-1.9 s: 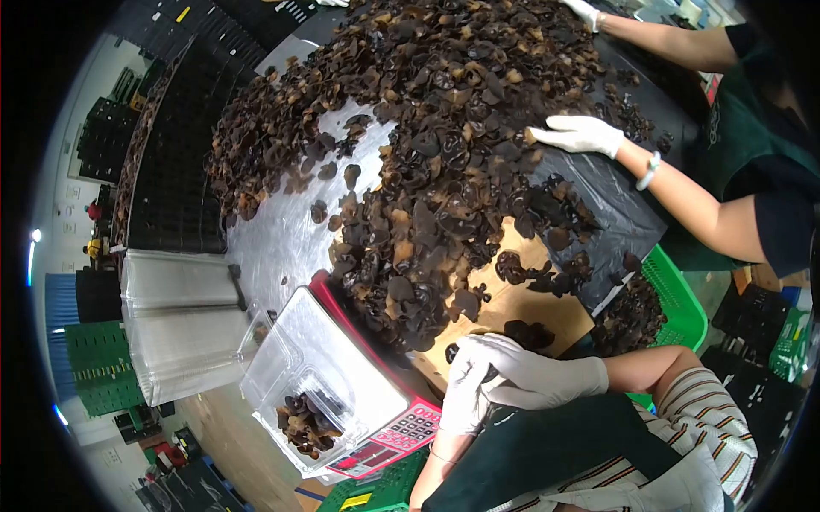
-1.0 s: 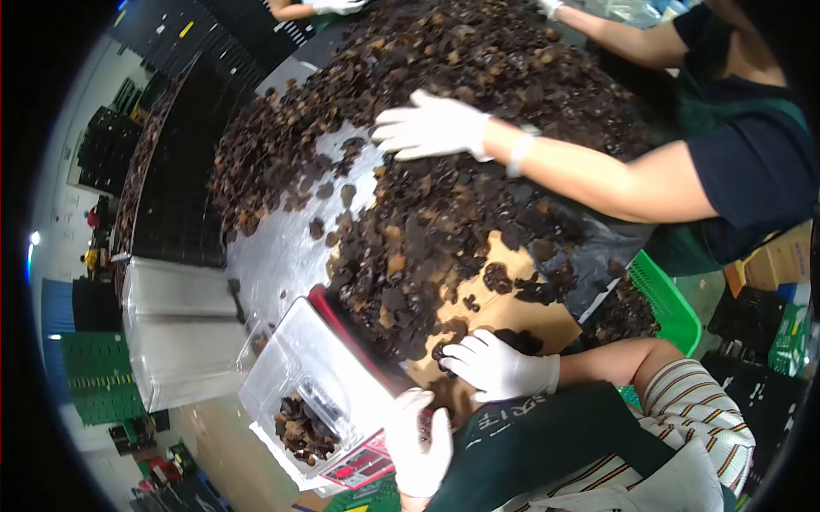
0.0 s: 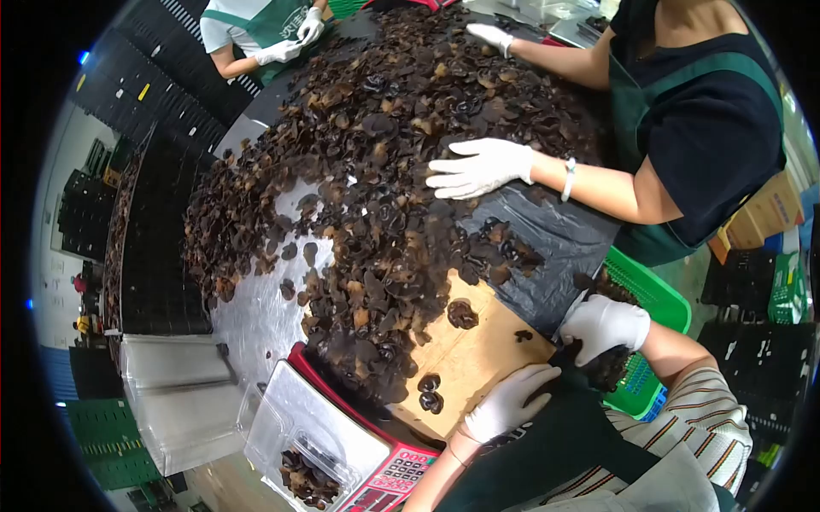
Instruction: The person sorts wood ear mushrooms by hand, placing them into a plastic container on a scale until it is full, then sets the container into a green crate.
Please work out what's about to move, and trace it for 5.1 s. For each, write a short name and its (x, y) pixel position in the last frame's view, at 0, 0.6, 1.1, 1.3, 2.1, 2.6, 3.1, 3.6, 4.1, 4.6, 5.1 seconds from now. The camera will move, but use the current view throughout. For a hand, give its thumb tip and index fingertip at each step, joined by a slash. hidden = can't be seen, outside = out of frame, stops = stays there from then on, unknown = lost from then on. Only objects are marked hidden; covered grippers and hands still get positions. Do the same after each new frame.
bunch of dark wood ear mushrooms: hidden hidden hidden hidden hidden hidden (503, 377) (496, 374) (474, 372) (436, 387) (438, 389)
broad dark wood ear mushroom: hidden hidden hidden hidden hidden hidden hidden hidden hidden (466, 378) (467, 320)
left hand: (544, 401)/(557, 376) (468, 362)/(456, 346) (454, 398)/(445, 375) (459, 396)/(439, 373) (474, 383)/(469, 366) (479, 383)/(471, 351) (508, 392)/(505, 368) (465, 313)/(460, 283) (468, 390)/(469, 376) (451, 409)/(433, 387) (452, 411)/(411, 380)
right hand: (578, 363)/(573, 343) (474, 307)/(466, 268) (524, 386)/(518, 381) (521, 353)/(514, 347) (531, 310)/(515, 296) (523, 340)/(510, 339) (477, 298)/(478, 290) (533, 316)/(529, 307) (499, 337)/(485, 324) (483, 387)/(475, 374) (480, 389)/(471, 381)

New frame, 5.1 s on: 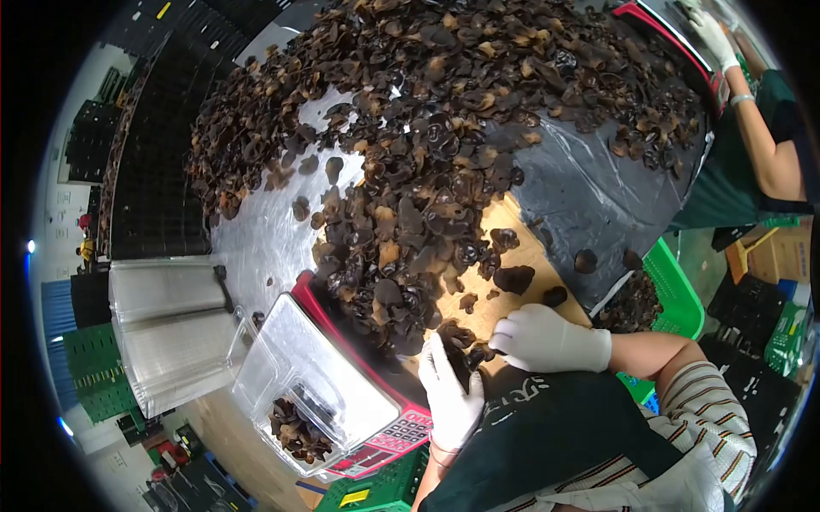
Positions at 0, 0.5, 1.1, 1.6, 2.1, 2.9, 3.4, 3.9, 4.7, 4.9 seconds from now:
bunch of dark wood ear mushrooms: (464, 349) (471, 347) (468, 353) (469, 372) (471, 385) (462, 386) hidden hidden hidden hidden
left hand: (470, 374)/(434, 334) (466, 378)/(451, 333) (463, 390)/(422, 347) (462, 393)/(410, 357) (461, 389)/(421, 345) (455, 390)/(418, 347) (478, 348)/(460, 307) (497, 309)/(514, 271) (476, 325)/(471, 280) (507, 341)/(523, 310)
right hand: (507, 355)/(499, 345) (505, 316)/(487, 298) (554, 349)/(554, 337) (474, 356)/(464, 346) (496, 376)/(489, 366) (496, 386)/(496, 380) (529, 330)/(512, 321) (566, 300)/(555, 269) (562, 272)/(566, 265) (596, 260)/(596, 248)

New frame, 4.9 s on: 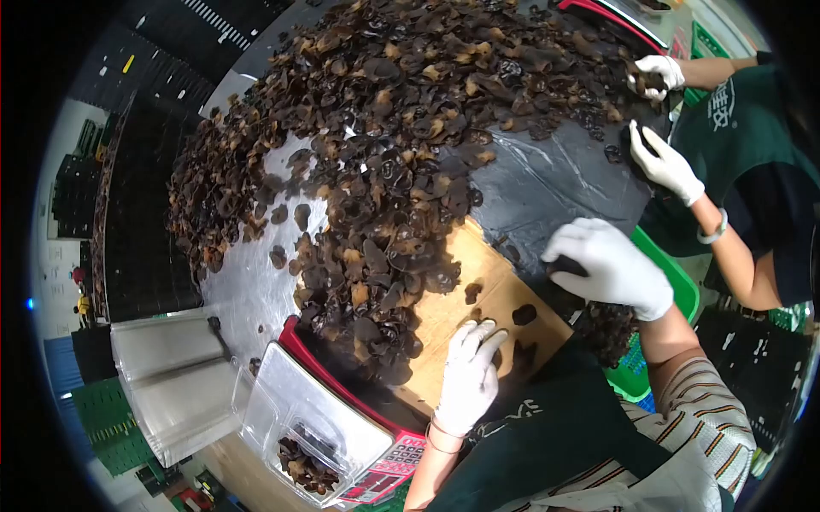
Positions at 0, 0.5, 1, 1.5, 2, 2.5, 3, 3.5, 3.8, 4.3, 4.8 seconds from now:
bunch of dark wood ear mushrooms: hidden (465, 360) (456, 363) (468, 386) (475, 379) (483, 372) (485, 364) (480, 366) (475, 370) (453, 378) (470, 354)
small oval wood ear mushroom: (524, 315) (524, 315) (524, 315) (524, 315) (524, 315) (491, 344) hidden hidden hidden hidden hidden
left hand: (486, 360)/(497, 330) (456, 370)/(440, 341) (466, 366)/(434, 343) (453, 380)/(424, 348) (460, 348)/(448, 308) (461, 384)/(469, 362) (445, 367)/(427, 331) (454, 379)/(454, 359) (443, 380)/(436, 360) (436, 384)/(424, 357) (443, 352)/(430, 317)
right hand: (560, 272)/(559, 260) (485, 323)/(459, 320) (489, 324)/(484, 318) (492, 354)/(460, 345) (569, 286)/(552, 268) (494, 350)/(477, 326) (470, 319)/(451, 299) (528, 347)/(526, 337) (521, 311)/(517, 309) (469, 393)/(463, 383) (499, 398)/(485, 389)

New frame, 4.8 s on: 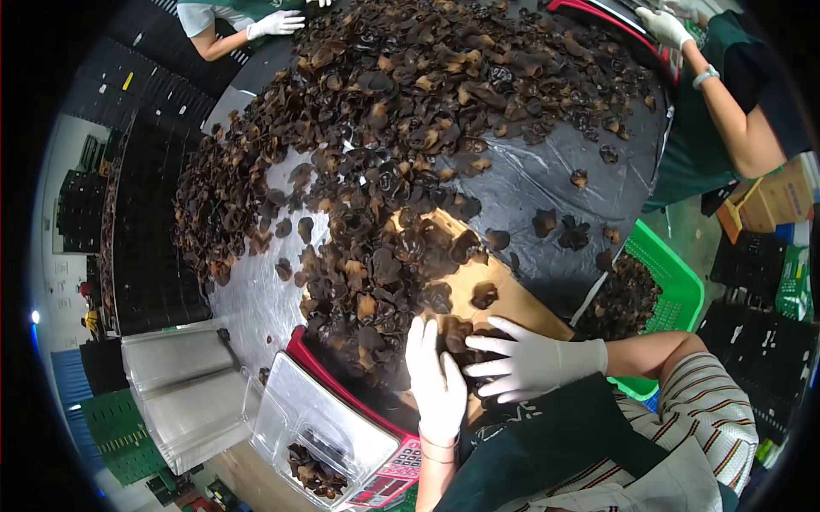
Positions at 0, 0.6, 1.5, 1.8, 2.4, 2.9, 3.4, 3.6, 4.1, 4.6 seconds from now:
bunch of dark wood ear mushrooms: (471, 358) (494, 365) (493, 369) (499, 358) (496, 354) (506, 359) (499, 351) (498, 349) (495, 364) (491, 353)
ruffled black wood ear mushroom: (574, 233) (574, 233) (574, 233) (574, 233) (607, 243) hidden hidden hidden hidden hidden
left hand: (445, 357)/(431, 324) (455, 382)/(466, 359) (462, 349)/(436, 320) (466, 350)/(447, 321) (472, 353)/(451, 325) (483, 361)/(486, 337) (469, 363)/(455, 338) (474, 367)/(469, 347) (453, 375)/(453, 353) (443, 370)/(429, 352)
right hand: (501, 400)/(488, 392) (481, 273)/(464, 255) (495, 356)/(478, 333) (508, 311)/(500, 306) (603, 240)/(603, 237) (469, 280)/(453, 258) (517, 300)/(508, 274) (510, 307)/(499, 284) (464, 312)/(449, 310) (535, 295)/(531, 290)

